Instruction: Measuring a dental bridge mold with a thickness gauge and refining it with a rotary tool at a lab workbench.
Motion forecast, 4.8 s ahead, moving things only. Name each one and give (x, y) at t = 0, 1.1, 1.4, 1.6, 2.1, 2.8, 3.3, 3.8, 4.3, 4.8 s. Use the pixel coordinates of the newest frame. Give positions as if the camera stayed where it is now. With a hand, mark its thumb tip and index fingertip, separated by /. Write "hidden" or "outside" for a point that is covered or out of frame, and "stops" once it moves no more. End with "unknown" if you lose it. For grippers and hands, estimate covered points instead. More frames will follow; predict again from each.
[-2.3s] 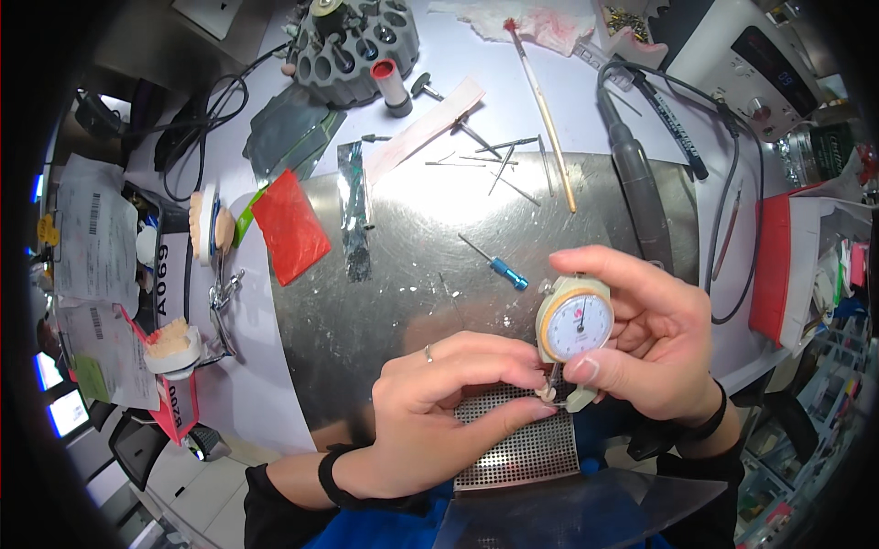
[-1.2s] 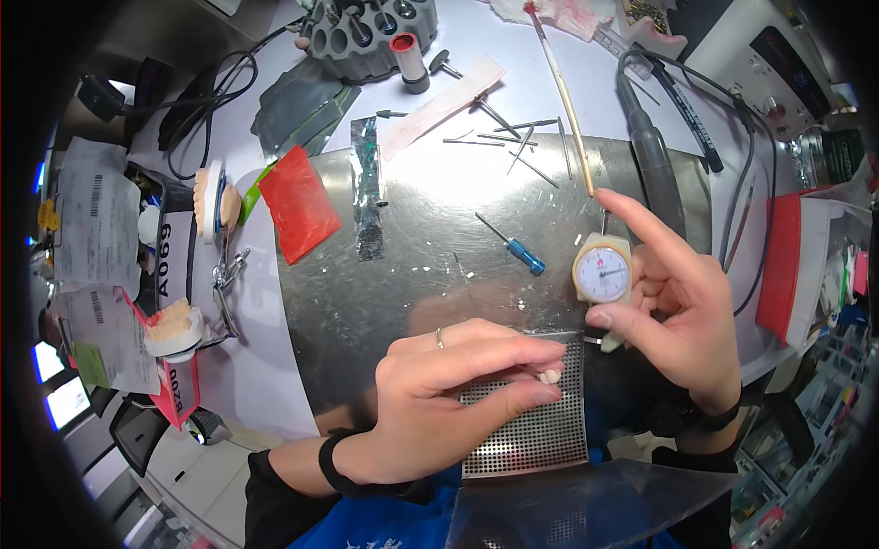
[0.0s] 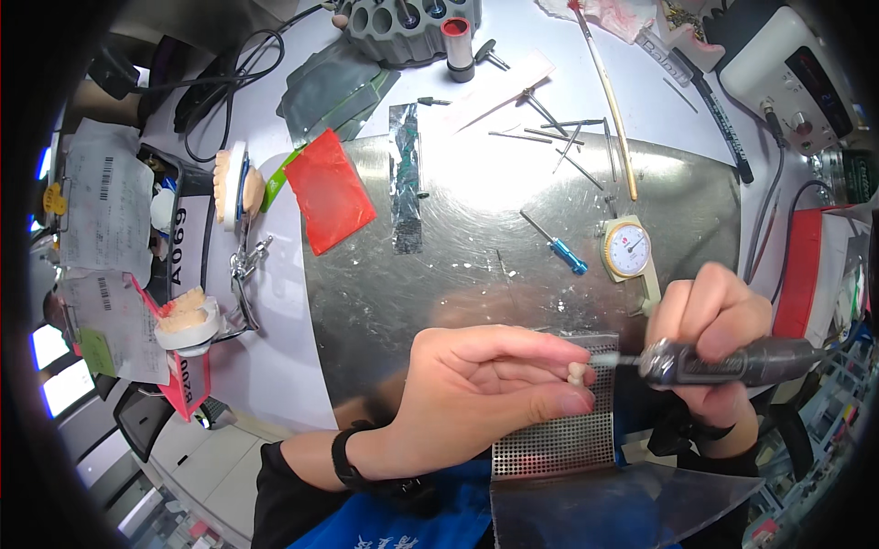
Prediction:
dial thickness gauge: (628, 251) (628, 251) (628, 251) (628, 251) (628, 251) (628, 251) (628, 251) (620, 281) (603, 275) (614, 291)
ivory dental bridge: (577, 373) (563, 374) (560, 372) (567, 375) (571, 372) (573, 362) (579, 346) (587, 351) (588, 354) (600, 359)
dark gray rotary handpiece: (735, 364) (730, 401) (724, 397) (733, 399) (780, 298) (775, 257) (688, 162) stops
left hand: (570, 406)/(572, 354) (562, 403)/(558, 358) (563, 399)/(557, 364) (566, 403)/(561, 364) (564, 401)/(578, 347) (566, 391)/(583, 326) (569, 376)/(584, 306) (572, 375)/(593, 320) (567, 378)/(568, 313) (569, 378)/(584, 352)
right hand: (684, 416)/(693, 366) (646, 432)/(643, 401) (633, 421)/(637, 399) (646, 432)/(644, 397) (763, 288)/(728, 321) (732, 266)/(750, 170) (677, 247)/(700, 188) (622, 301)/(634, 241) (634, 286)/(619, 205) (649, 317)/(596, 201)

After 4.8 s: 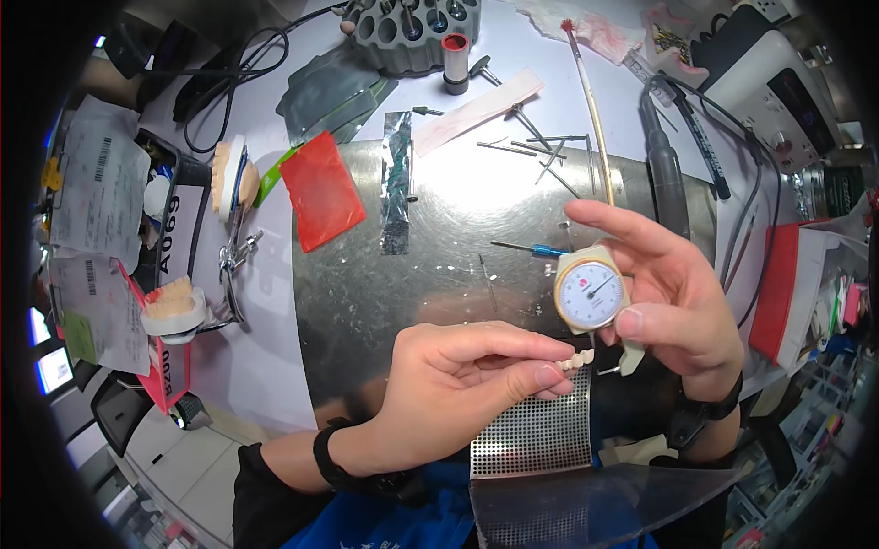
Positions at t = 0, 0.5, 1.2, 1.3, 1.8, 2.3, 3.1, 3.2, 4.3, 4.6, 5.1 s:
dial thickness gauge: (591, 294) (582, 301) (584, 301) (584, 301) (577, 296) (573, 296) (569, 308) (574, 303) (599, 246) stops
ivory dental bridge: (577, 360) (582, 370) (587, 385) (586, 385) (580, 382) (568, 376) hidden hidden (563, 375) stops
dark gray rotary handpiece: (666, 178) (666, 178) (666, 178) (666, 178) (666, 178) (666, 178) (666, 178) (666, 178) (703, 351) (684, 385) (681, 385)
left hand: (547, 378)/(562, 353) (550, 388)/(567, 362) (549, 401)/(558, 367) (549, 401)/(558, 368) (547, 396)/(550, 365) (557, 401)/(547, 351) (544, 398)/(570, 378) (543, 398)/(564, 374) (548, 403)/(565, 343) stops
right hand: (624, 319)/(576, 211) (607, 346)/(562, 217) (597, 341)/(569, 226) (596, 340)/(568, 228) (593, 332)/(563, 233) (592, 330)/(556, 241) (585, 341)/(555, 241) (592, 334)/(564, 227) (654, 409)/(675, 357) (614, 410)/(608, 388) (614, 408)/(605, 386)

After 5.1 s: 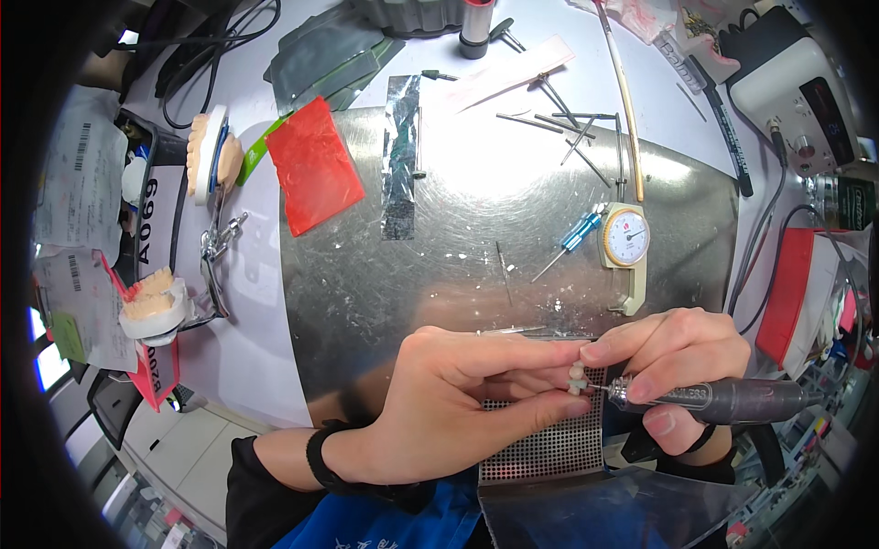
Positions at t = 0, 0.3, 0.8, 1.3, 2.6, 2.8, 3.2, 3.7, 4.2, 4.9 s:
right hand: (635, 417)/(628, 394) (634, 419)/(628, 394) (633, 415)/(627, 390) (629, 415)/(625, 389) (638, 416)/(628, 392) (644, 417)/(632, 394) (653, 417)/(639, 399) (664, 418)/(644, 397) stops

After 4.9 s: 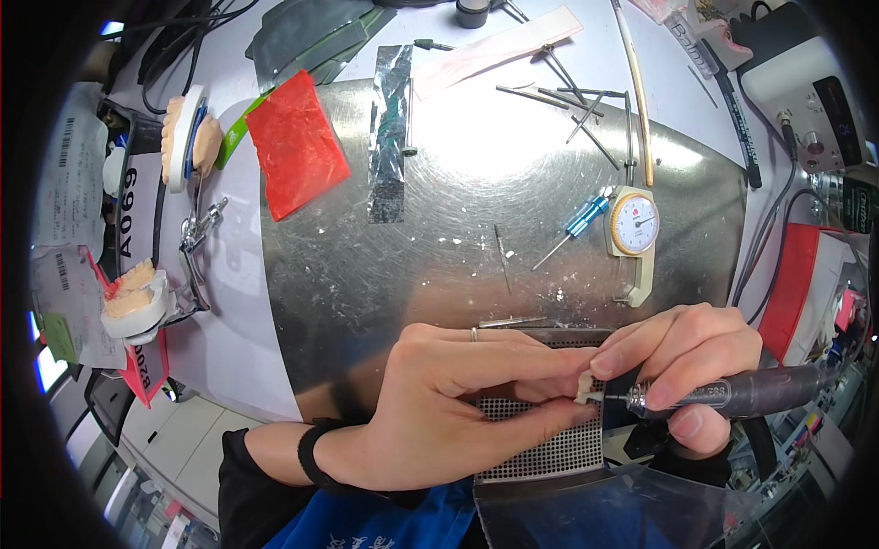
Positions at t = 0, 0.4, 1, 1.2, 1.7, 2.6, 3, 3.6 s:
right hand: (675, 420)/(654, 402) (675, 423)/(656, 402) (673, 425)/(656, 400) (673, 427)/(654, 401) (668, 425)/(651, 401) (660, 422)/(644, 396) stops

